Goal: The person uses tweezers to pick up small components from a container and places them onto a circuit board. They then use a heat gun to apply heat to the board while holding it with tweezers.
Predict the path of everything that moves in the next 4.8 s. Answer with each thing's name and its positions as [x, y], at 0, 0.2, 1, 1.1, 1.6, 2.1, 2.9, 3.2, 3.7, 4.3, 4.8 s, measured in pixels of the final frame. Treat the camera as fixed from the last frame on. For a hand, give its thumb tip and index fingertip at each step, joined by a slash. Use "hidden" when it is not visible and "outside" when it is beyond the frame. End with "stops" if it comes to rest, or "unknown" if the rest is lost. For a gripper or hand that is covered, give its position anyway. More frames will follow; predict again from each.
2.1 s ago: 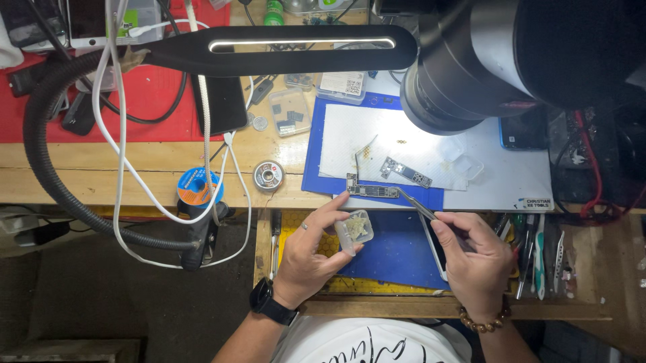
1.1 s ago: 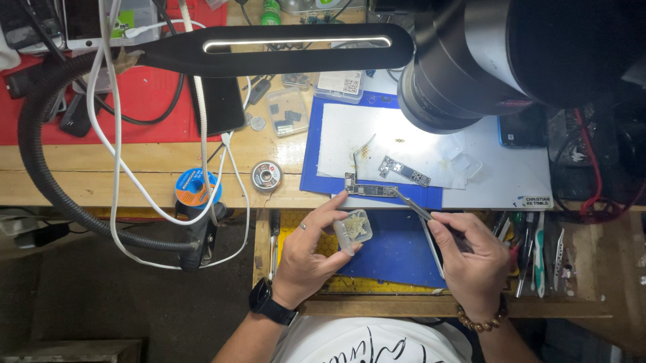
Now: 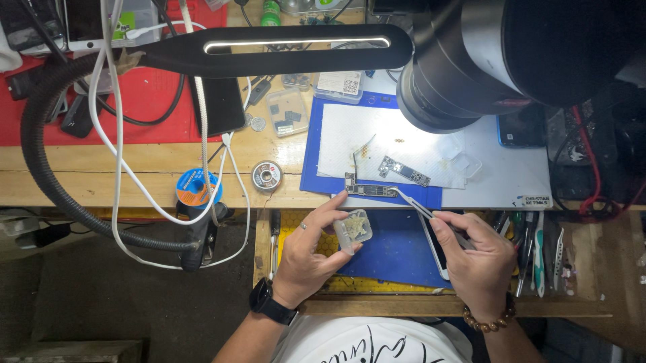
curved metal tweezers: [428, 214] [429, 212] [424, 217] [424, 219] [388, 208] [389, 206] [386, 211] [382, 211] [383, 216] [388, 221] [396, 223]
right hand: [435, 221]/[439, 212] [433, 218]/[436, 210] [432, 224]/[435, 216] [431, 225]/[434, 215] [391, 213]/[394, 204] [389, 209]/[393, 201] [391, 220]/[394, 213] [390, 223]/[386, 215] [393, 228]/[389, 221] [397, 234]/[396, 227] [404, 237]/[404, 230]

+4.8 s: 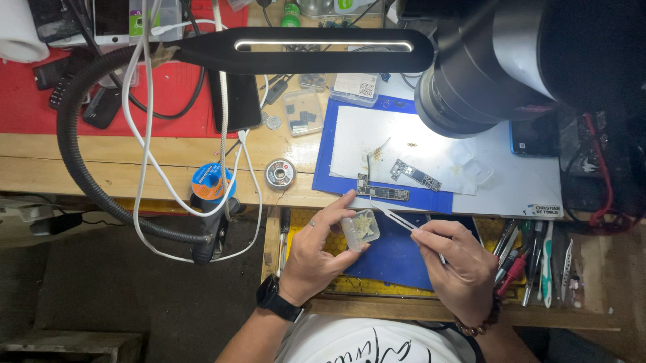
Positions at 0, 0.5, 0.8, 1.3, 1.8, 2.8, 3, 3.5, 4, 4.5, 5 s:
curved metal tweezers: [409, 225] [412, 221] [404, 215] [409, 216] [422, 218] [445, 220] [435, 260] [406, 275] [413, 273] [420, 271] [420, 271]
small square container of yellowish flux: [360, 228] [360, 227] [360, 228] [360, 228] [361, 227] [359, 224] [355, 229] [349, 259] [357, 259] [338, 243] [337, 241]
left hand: [366, 247]/[351, 212] [366, 247]/[351, 212] [365, 247]/[351, 212] [365, 247]/[352, 212] [366, 245]/[352, 212] [363, 242]/[351, 206] [361, 247]/[347, 213] [351, 277]/[339, 246] [356, 277]/[354, 257] [334, 260]/[330, 243] [338, 261]/[326, 231]
right hand: [417, 238]/[417, 232] [419, 234]/[422, 228] [411, 227]/[412, 221] [416, 229]/[419, 222] [429, 232]/[433, 225] [460, 237]/[466, 230] [453, 275]/[453, 271] [395, 286]/[398, 263] [372, 260]/[368, 239] [403, 241]/[406, 227] [432, 189]/[441, 177]

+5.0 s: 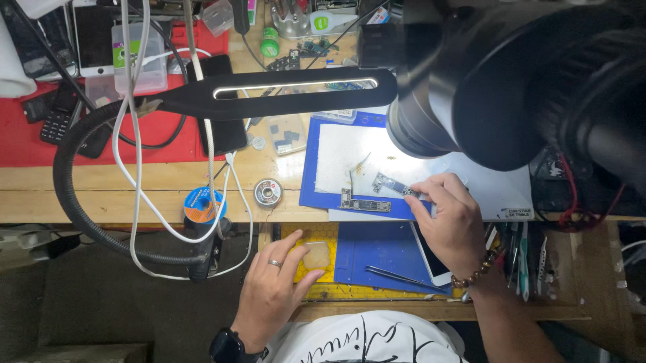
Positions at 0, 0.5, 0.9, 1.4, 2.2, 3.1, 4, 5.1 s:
L-shaped phone circuit board layer: [397, 187] [395, 193] [392, 205] [364, 215] [357, 207] [359, 207] [360, 208] [364, 208]
left hand: [319, 274]/[305, 246] [351, 231]/[344, 202] [368, 226]/[358, 190] [347, 227]/[344, 201] [331, 220]/[327, 207] [334, 216]/[331, 203] stops
right hand: [406, 199]/[413, 187] [408, 202]/[414, 198] [409, 216]/[411, 208] [385, 230]/[385, 221] [383, 217]/[380, 207] [381, 217]/[379, 209] [380, 218]/[379, 210] [388, 221]/[395, 202]

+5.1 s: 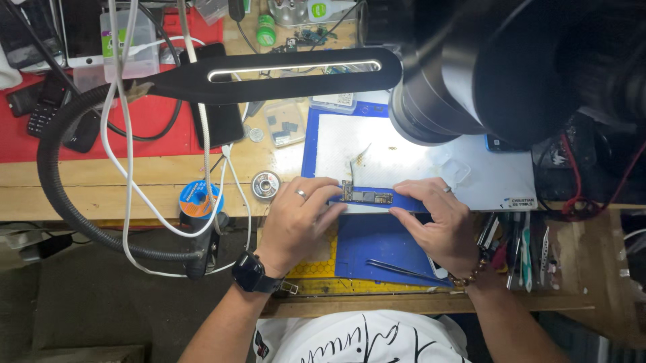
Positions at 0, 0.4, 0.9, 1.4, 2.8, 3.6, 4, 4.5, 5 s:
phone circuit board with thin antenna cable: [367, 197] [368, 198] [371, 197] [376, 195] [397, 172] [396, 177] [377, 193] [399, 183] [401, 181]
L-shaped phone circuit board layer: [368, 197] [370, 198] [372, 197] [377, 195] [398, 172] [397, 177] [378, 193] [400, 183] [402, 181]
left hand: [341, 208]/[338, 192] [329, 199]/[331, 183] [335, 188]/[336, 181] [343, 175]/[342, 169] [336, 134]/[337, 118] [313, 205]/[321, 189] [316, 221]/[326, 207] [349, 193]/[345, 188] [341, 206]/[351, 193]
right hand: [393, 209]/[400, 190] [392, 210]/[396, 190] [389, 206]/[393, 191] [396, 205]/[401, 189] [414, 183]/[421, 165] [413, 189]/[420, 172] [399, 204]/[403, 188] [416, 194]/[425, 178] [419, 192]/[428, 175]

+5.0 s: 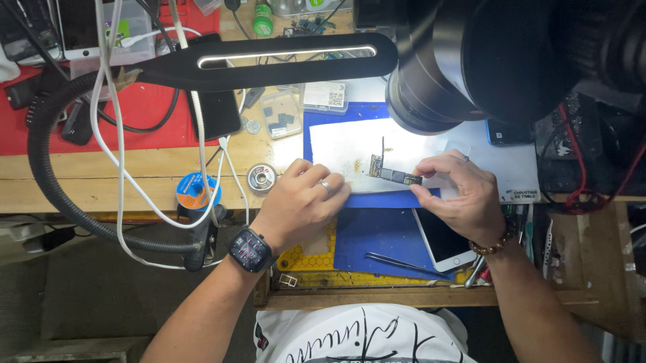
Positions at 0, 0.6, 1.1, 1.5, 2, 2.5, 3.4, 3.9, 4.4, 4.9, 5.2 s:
phone circuit board with thin antenna cable: [395, 175] [398, 178] [369, 186] [359, 188] [360, 190] [360, 190] [355, 192] stops
L-shaped phone circuit board layer: [396, 175] [399, 178] [370, 186] [360, 188] [361, 190] [361, 190] [356, 191] stops
stained white paper towel: [383, 155] [374, 164] [371, 162] stops
small clear hinged plastic case: [457, 150] [457, 150] [457, 150] [457, 150] [457, 150] [482, 159] [468, 153] stops
left hand: [335, 200]/[344, 188] [360, 205]/[360, 194] [339, 198]/[338, 158] [338, 200]/[335, 173] [341, 203]/[337, 174] [340, 203]/[335, 178] [324, 201]/[323, 189] [324, 202]/[326, 187] [325, 202]/[327, 188] [325, 201]/[325, 189] [319, 206]/[318, 195]
right hand: [413, 186]/[421, 170] [416, 189]/[423, 172] [389, 194]/[393, 179] [379, 196]/[380, 181] [435, 174]/[461, 146] [470, 165]/[489, 150] [369, 204]/[370, 187] [368, 203]/[368, 189] [367, 202]/[369, 188] stops

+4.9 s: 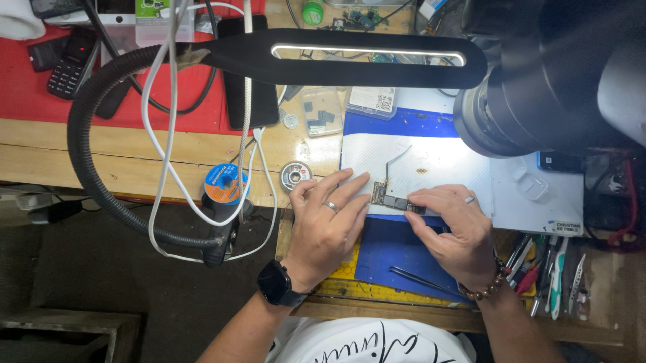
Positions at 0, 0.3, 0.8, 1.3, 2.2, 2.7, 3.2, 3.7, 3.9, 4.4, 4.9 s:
curved metal tweezers: [425, 282] [425, 282] [425, 282] [425, 282] [425, 282] [425, 282] [425, 282] [425, 282] [425, 282] [420, 273] [437, 242]
left hand: [364, 209]/[367, 196] [357, 213]/[358, 201] [352, 218]/[357, 203] [351, 217]/[357, 201] [368, 203]/[369, 192] stops
right hand: [408, 215]/[415, 200] [409, 213]/[416, 196] [412, 206]/[417, 193] [412, 207]/[417, 194] [422, 212]/[429, 193] [421, 207]/[427, 194] [421, 211]/[428, 192] [426, 218]/[433, 207] [433, 218]/[441, 212] [415, 276]/[421, 269] [431, 251]/[436, 235]

